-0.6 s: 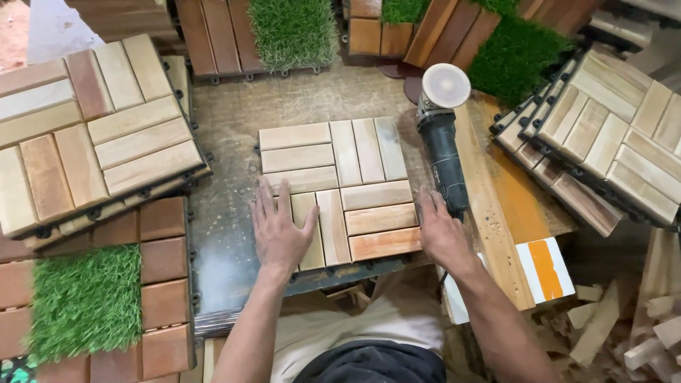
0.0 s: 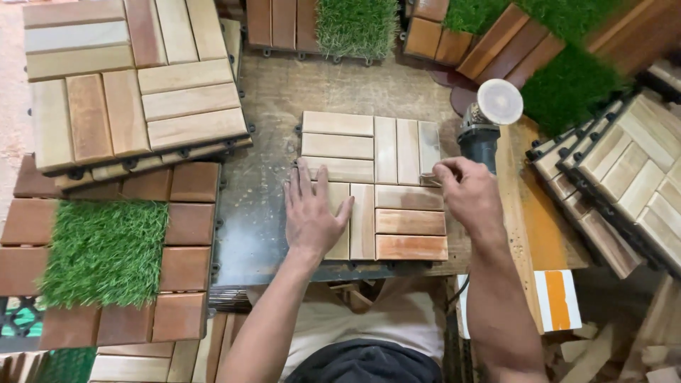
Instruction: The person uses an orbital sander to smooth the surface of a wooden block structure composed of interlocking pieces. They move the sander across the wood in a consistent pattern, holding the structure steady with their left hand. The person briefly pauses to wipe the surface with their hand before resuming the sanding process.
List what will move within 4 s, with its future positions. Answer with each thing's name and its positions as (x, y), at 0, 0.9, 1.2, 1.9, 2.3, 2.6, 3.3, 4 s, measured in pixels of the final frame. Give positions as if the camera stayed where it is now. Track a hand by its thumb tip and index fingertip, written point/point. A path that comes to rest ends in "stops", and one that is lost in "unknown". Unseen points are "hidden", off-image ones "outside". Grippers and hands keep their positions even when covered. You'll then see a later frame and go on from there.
small folded piece of sandpaper: (430, 179) (434, 162) (408, 133) (383, 112) (385, 151) (386, 195) (398, 237) (387, 146)
left hand: (352, 201)/(324, 170) (370, 181)/(343, 146) (376, 153)/(354, 123) (366, 140)/(353, 112) stops
right hand: (438, 170)/(437, 165) (439, 173)/(434, 155) (407, 119)/(408, 118) (380, 108)/(384, 107) (378, 148)/(380, 145) (378, 193)/(380, 189) (402, 223)/(404, 217) (379, 141)/(379, 143)

